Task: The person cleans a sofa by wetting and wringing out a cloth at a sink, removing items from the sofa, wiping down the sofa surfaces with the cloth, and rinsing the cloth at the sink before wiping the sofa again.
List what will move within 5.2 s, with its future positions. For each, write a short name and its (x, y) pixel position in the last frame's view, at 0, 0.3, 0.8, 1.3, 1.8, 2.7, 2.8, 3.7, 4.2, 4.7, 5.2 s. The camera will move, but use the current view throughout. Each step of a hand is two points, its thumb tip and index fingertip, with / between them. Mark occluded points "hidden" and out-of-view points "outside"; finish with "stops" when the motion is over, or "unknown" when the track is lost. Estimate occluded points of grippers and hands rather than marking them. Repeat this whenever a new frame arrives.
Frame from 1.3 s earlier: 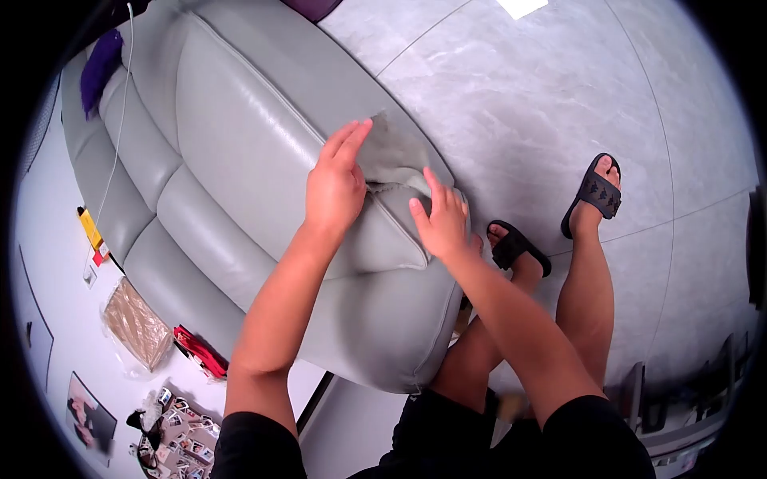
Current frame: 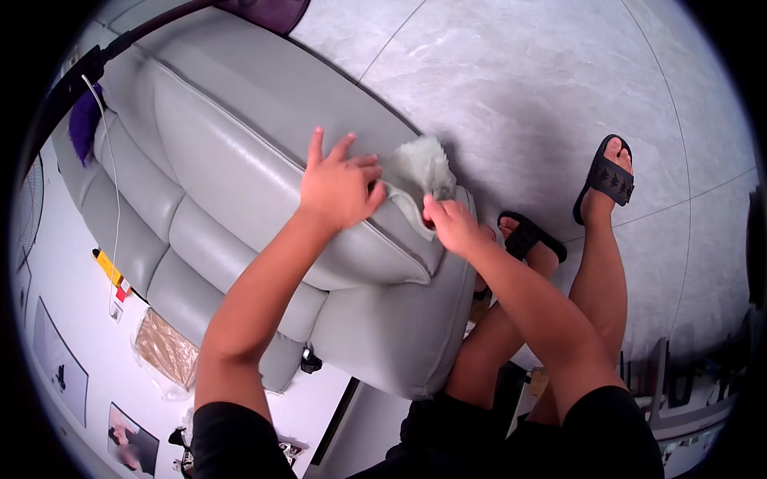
gray-green cleaning cloth: (417, 180) (409, 178) (352, 124) (424, 167) (415, 145) (428, 222) (441, 223) (420, 210) (310, 103) (236, 111) (191, 127)
left hand: (368, 183)/(373, 164) (381, 214)/(384, 190) (358, 192)/(364, 153) (362, 179)/(375, 146) (362, 179)/(373, 143) (327, 164)/(323, 141) (336, 158)/(340, 144) (332, 152)/(336, 141) (338, 160)/(315, 125) (328, 162)/(293, 131) (318, 171)/(299, 154)
right hand: (424, 200)/(427, 218) (407, 215)/(409, 185) (338, 157)/(349, 121) (404, 185)/(423, 166) (409, 160)/(423, 142) (410, 248)/(433, 217) (424, 239)/(444, 215) (412, 228)/(421, 203) (298, 140)/(303, 97) (198, 65)/(220, 88) (152, 104)/(184, 126)

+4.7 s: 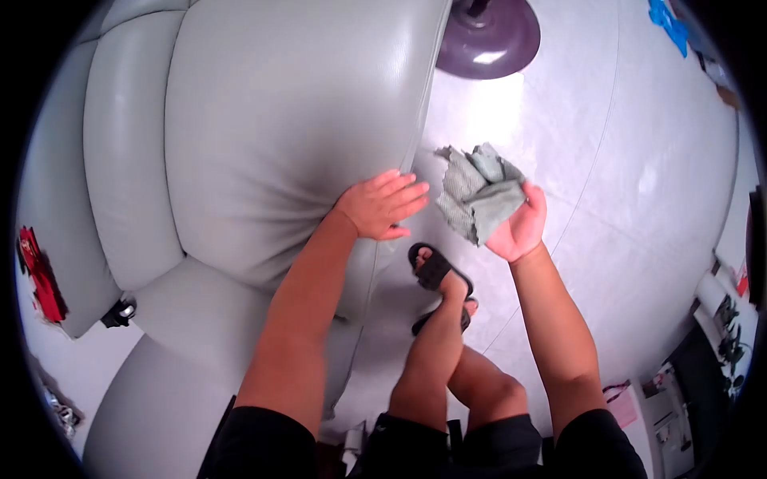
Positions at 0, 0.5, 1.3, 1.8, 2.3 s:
gray-green cleaning cloth: (479, 194) (443, 115) (373, 127) (481, 102) (425, 123)
left hand: (407, 229)/(425, 196) (406, 234)/(410, 212) (325, 154)/(329, 130) (486, 83)/(476, 31) (363, 80)/(346, 53)
right hand: (531, 175)/(481, 148) (497, 78)/(422, 77) (436, 82)/(364, 74) (525, 90)/(528, 77) (414, 99)/(420, 78)

